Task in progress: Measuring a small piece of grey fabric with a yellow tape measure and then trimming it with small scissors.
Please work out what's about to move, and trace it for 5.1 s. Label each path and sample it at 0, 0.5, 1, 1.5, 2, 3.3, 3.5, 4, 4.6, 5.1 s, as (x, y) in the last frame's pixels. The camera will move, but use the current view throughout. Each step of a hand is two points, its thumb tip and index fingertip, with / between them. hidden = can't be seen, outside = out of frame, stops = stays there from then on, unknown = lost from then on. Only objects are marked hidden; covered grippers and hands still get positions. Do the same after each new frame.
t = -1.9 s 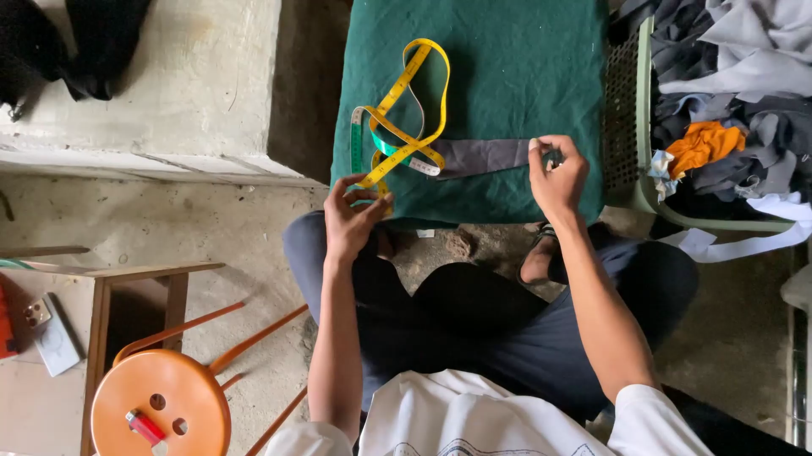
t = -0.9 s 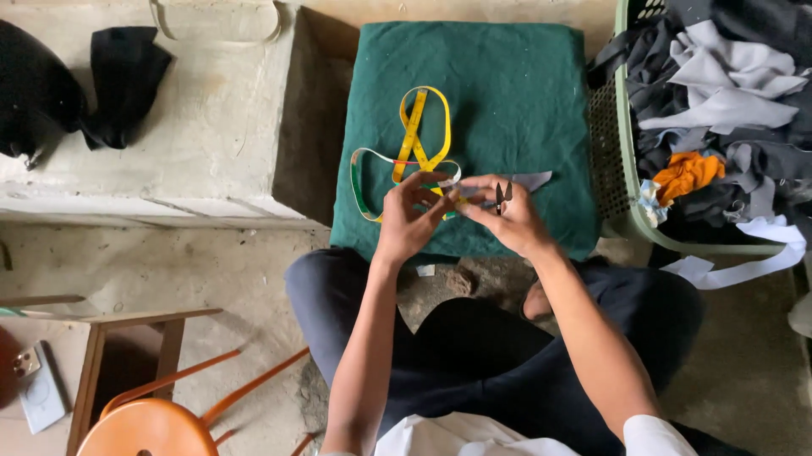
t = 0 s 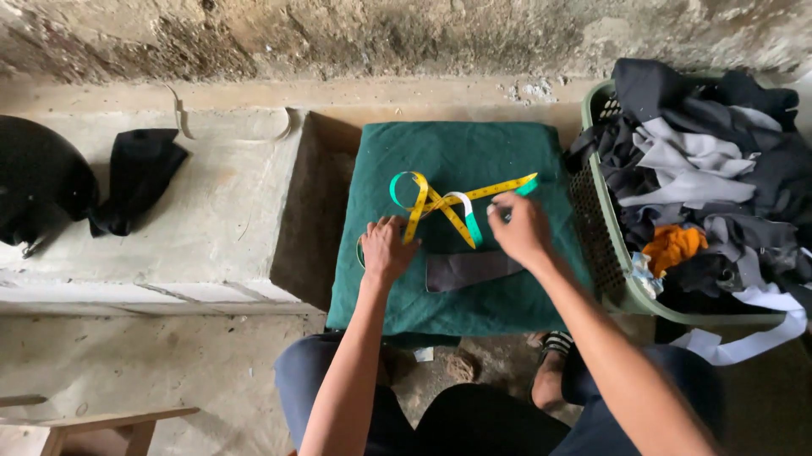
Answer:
yellow tape measure: (444, 203) (443, 196) (446, 191) (446, 214) (442, 207) (437, 218) (437, 217) (455, 220) (476, 214) (475, 212)
small grey fabric piece: (469, 270) (469, 270) (469, 270) (469, 270) (478, 271) (454, 275) (466, 267) stops
small black scissors: (504, 213) (493, 211) (483, 209) (521, 223) (528, 207) (483, 262) (498, 259) (544, 242) stops
left hand: (420, 245)/(405, 229) (399, 183)/(397, 176) (481, 206)/(463, 188) (453, 222)/(438, 218) (426, 262)/(411, 254) (429, 266)/(417, 254) (428, 264)/(417, 253) (420, 263)/(411, 251) (434, 259)/(420, 237) (549, 353)/(552, 319)
right hand: (491, 209)/(493, 203) (451, 225)/(448, 207) (473, 212)/(474, 203) (505, 239)/(505, 240) (510, 218)/(509, 213) (463, 267)/(464, 263) (483, 270)/(481, 265) (529, 256)/(538, 255) (523, 265)/(535, 254) (526, 264)/(538, 254)

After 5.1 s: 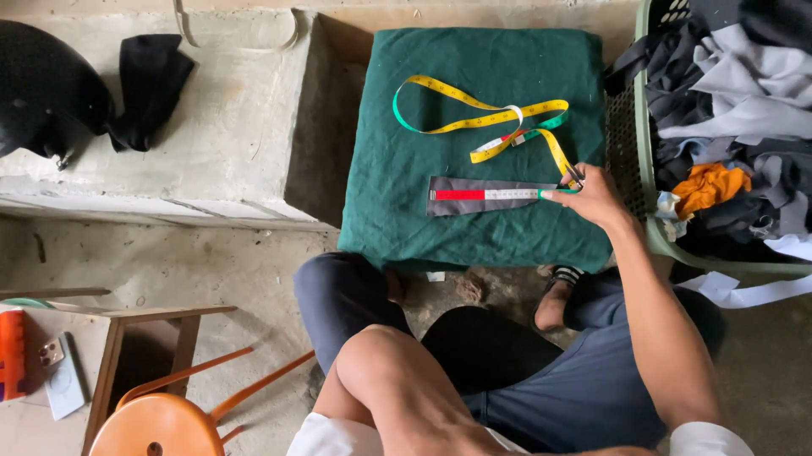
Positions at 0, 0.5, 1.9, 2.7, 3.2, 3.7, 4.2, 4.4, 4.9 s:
small black scissors: (574, 177) (576, 180) (577, 188) (575, 192) (574, 194) (575, 192) stops
left hand: (537, 323)/(549, 283) (358, 207)/(379, 196) (441, 174)/(430, 162) (434, 199)/(429, 196) stops
right hand: (551, 197)/(566, 187) (550, 199)/(565, 188) (553, 203)/(566, 198) (550, 210)/(557, 207) (549, 211)/(558, 209) (547, 209)/(558, 208) (548, 204)/(559, 204) stops

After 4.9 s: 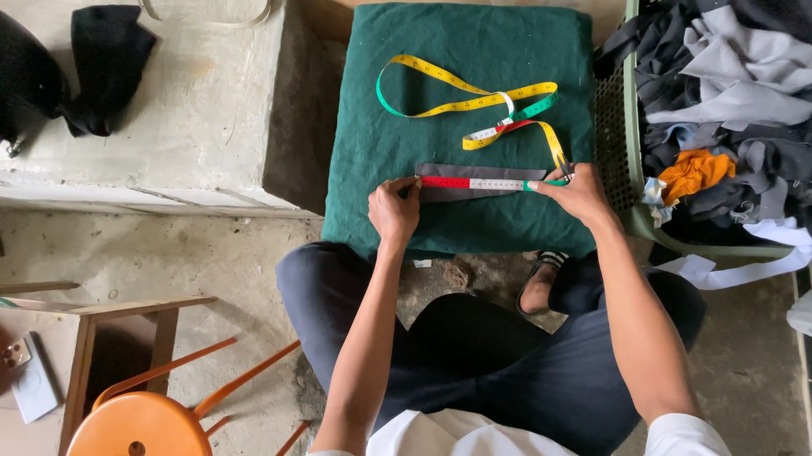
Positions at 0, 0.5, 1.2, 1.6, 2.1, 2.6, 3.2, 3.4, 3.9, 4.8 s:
yellow tape measure: (488, 129) (489, 129) (492, 126) (492, 125) (494, 123) (518, 122) (480, 130) stops
small grey fabric piece: (473, 180) (473, 180) (492, 182) (493, 183) (493, 181) (499, 111) (488, 178) (484, 194) (476, 221) (475, 219)
small black scissors: (565, 172) (567, 171) (565, 176) (564, 176) (563, 176) (571, 158) (570, 180) (569, 191) (567, 240) (560, 240)
left hand: (417, 184)/(416, 181) (417, 183)/(408, 169) (506, 179)/(504, 161) (503, 179)/(504, 173) (505, 179)/(500, 177) (487, 129)/(486, 119) (495, 192)/(490, 183) (496, 207)/(492, 190) (493, 219)/(486, 185) (496, 222)/(484, 192)
right hand: (534, 188)/(548, 185) (533, 191)/(548, 180) (535, 190)/(547, 181) (533, 193)/(545, 183) (533, 193)/(544, 184) (540, 172)/(557, 161) (500, 213)/(498, 194) (501, 213)/(498, 184) (501, 224)/(499, 212) (500, 221)/(493, 204)

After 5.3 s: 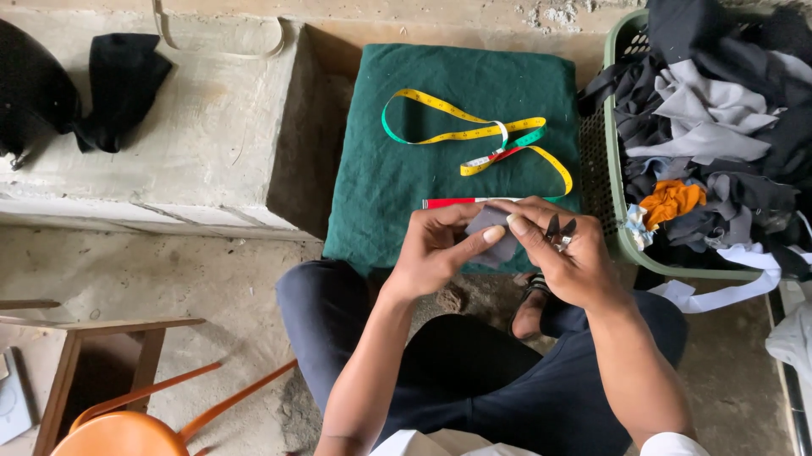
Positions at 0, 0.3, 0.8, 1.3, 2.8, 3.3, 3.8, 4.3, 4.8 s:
small grey fabric piece: (490, 236) (483, 242) (483, 240) (486, 244) (494, 238) (484, 271) (488, 263) (482, 252) (497, 209)
small black scissors: (560, 233) (567, 227) (575, 222) (579, 218) (586, 229) (567, 234) (567, 227) (572, 226) (577, 216)
left hand: (509, 237)/(511, 208) (506, 223)/(500, 209) (509, 225)/(493, 203) (509, 233)/(500, 214) (506, 232)/(498, 256) (508, 244)/(489, 271) (510, 246)/(508, 215) (501, 236)/(499, 221) (497, 227)/(509, 222)
right hand: (510, 213)/(491, 202) (509, 217)/(508, 199) (508, 221)/(517, 199) (513, 218)/(522, 200) (520, 214)/(533, 207) (500, 231)/(505, 225) (506, 219)/(512, 222) (510, 219)/(513, 215) (516, 206)/(519, 211)

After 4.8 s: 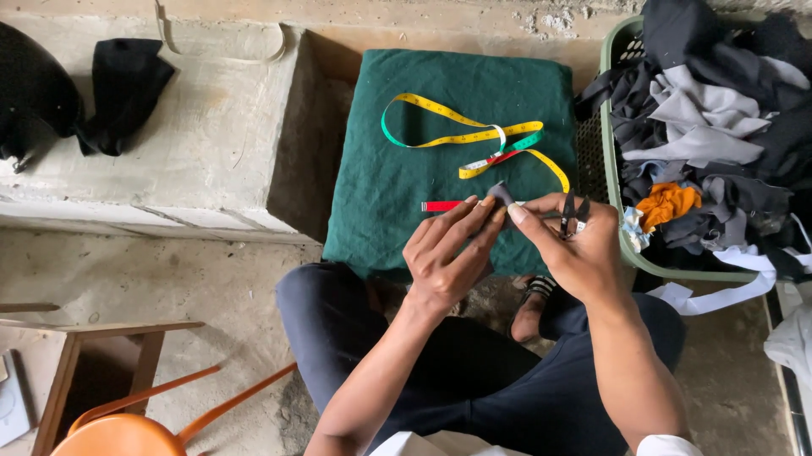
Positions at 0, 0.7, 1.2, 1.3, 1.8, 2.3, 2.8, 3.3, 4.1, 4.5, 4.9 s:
small grey fabric piece: (495, 209) (484, 257) (469, 244) (467, 243) (468, 248) (468, 251) (470, 255) (454, 256) (454, 254) (457, 249) (457, 246)
small black scissors: (574, 215) (568, 234) (550, 219) (553, 225) (543, 252) (541, 255) (530, 253) (524, 255) (516, 268) stops
left hand: (495, 226)/(507, 221) (509, 253)/(497, 252) (499, 245)/(499, 232) (498, 242)/(498, 230) (497, 244)/(498, 225) (480, 234)/(490, 236) (490, 246)/(494, 234) (490, 253)/(494, 237) (487, 262)/(491, 256) (490, 254)/(487, 259) (489, 251)/(493, 251)
right hand: (514, 206)/(516, 211) (514, 234)/(512, 240) (548, 230)/(542, 233) (550, 235)/(541, 236) (554, 238)/(548, 284) (547, 235)/(578, 286) (535, 234)/(563, 284) (530, 240)/(495, 263) (514, 245)/(524, 300) (512, 243)/(524, 297) (511, 240)/(529, 294)

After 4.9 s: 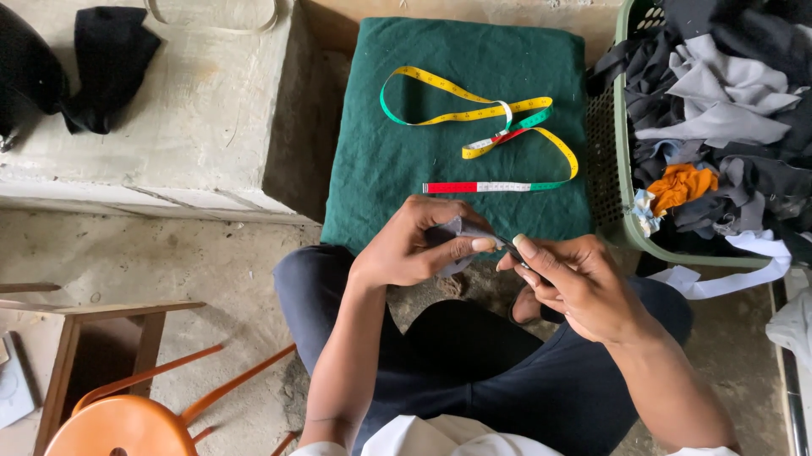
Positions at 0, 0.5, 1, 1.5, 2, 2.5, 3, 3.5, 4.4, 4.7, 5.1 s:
small grey fabric piece: (457, 238) (460, 241) (460, 242) (459, 244) (461, 248) (466, 253) (471, 248) (472, 251) (474, 237) stops
small black scissors: (518, 256) (516, 256) (516, 254) (511, 253) (513, 256) (509, 256) (524, 253) (555, 247) (551, 238) (557, 231) (558, 230)
left hand: (491, 244)/(495, 244) (494, 247)/(497, 250) (495, 250)/(500, 248) (494, 252)/(496, 252) (494, 256)/(501, 251) (484, 251)/(484, 266) (492, 236)/(506, 213) (500, 233)/(490, 190) (484, 205)/(475, 203) (488, 207)/(480, 204) (490, 206)/(484, 197)
right hand: (516, 231)/(533, 289) (516, 238)/(533, 295) (520, 240)/(544, 305) (517, 244)/(540, 301) (520, 242)/(535, 300) (512, 239)/(527, 292) (523, 230)/(529, 281) (501, 261)/(512, 246) (501, 236)/(516, 261) (501, 227)/(514, 256) (507, 234)/(516, 243)

